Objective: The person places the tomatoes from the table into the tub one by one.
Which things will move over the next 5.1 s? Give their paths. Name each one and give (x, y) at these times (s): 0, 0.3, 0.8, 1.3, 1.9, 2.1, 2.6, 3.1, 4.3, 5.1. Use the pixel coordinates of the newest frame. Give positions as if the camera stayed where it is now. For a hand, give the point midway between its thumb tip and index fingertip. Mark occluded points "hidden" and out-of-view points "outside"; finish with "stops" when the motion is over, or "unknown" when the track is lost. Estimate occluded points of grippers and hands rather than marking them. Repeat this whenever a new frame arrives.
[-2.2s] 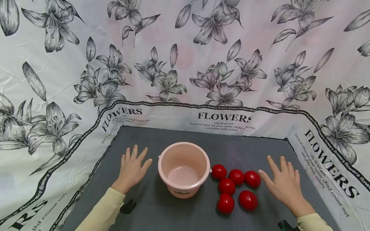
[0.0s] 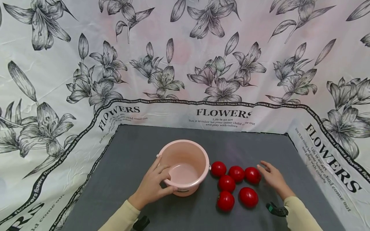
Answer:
red tomato: (253, 175) (252, 176) (252, 175) (254, 174) (252, 152) (244, 146) (213, 142) (187, 152) (183, 171) (192, 178)
right hand: (261, 162) (255, 165) (253, 167) (255, 165) (254, 144) (245, 138) (215, 135) (189, 146) (180, 168) (182, 166)

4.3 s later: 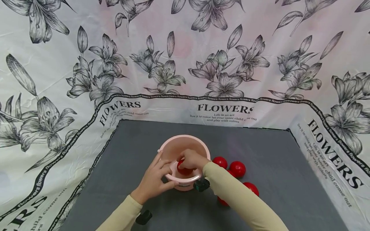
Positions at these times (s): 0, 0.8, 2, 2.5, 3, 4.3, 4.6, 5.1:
red tomato: (184, 167) (193, 173) stops
right hand: (181, 164) (183, 162) (244, 136) (257, 148) (253, 157) (240, 162) stops

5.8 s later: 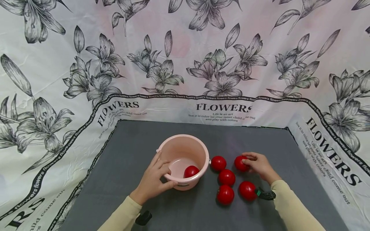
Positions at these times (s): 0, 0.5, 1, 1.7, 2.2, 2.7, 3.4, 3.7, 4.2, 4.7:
red tomato: (242, 164) (244, 148) (225, 133) (187, 141) (178, 154) (180, 162) (181, 166) (178, 174) stops
right hand: (244, 157) (246, 141) (227, 127) (188, 134) (178, 149) (178, 158) (180, 162) (181, 161) (185, 146) (223, 132)

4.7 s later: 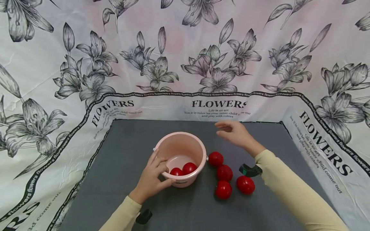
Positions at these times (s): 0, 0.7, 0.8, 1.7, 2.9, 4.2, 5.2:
red tomato: (245, 185) (245, 185) (245, 185) (245, 186) (245, 184) (252, 165) (196, 138)
right hand: (219, 129) (257, 148) (258, 150) (248, 174) (246, 177) (255, 158) (198, 132)

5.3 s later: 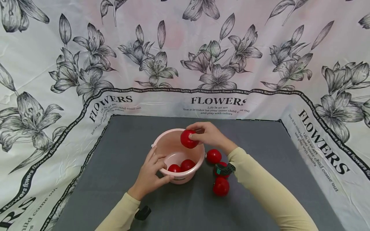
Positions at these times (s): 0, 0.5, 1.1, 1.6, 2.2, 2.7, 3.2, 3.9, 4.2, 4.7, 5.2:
red tomato: (190, 139) (176, 154) (177, 161) (177, 161) (176, 157) (171, 158) stops
right hand: (191, 132) (175, 149) (174, 158) (174, 158) (173, 154) (186, 138) (229, 125) (250, 143) (243, 151) (232, 161) (225, 163)

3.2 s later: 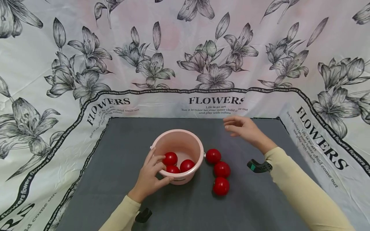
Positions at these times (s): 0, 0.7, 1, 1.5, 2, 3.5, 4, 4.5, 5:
red tomato: (221, 170) (221, 170) (221, 170) (221, 170) (221, 169) (229, 166) (238, 151) (231, 133) (199, 127)
right hand: (226, 124) (248, 142) (242, 150) (231, 161) (225, 162) (231, 160) (242, 144) (235, 127) (203, 122)

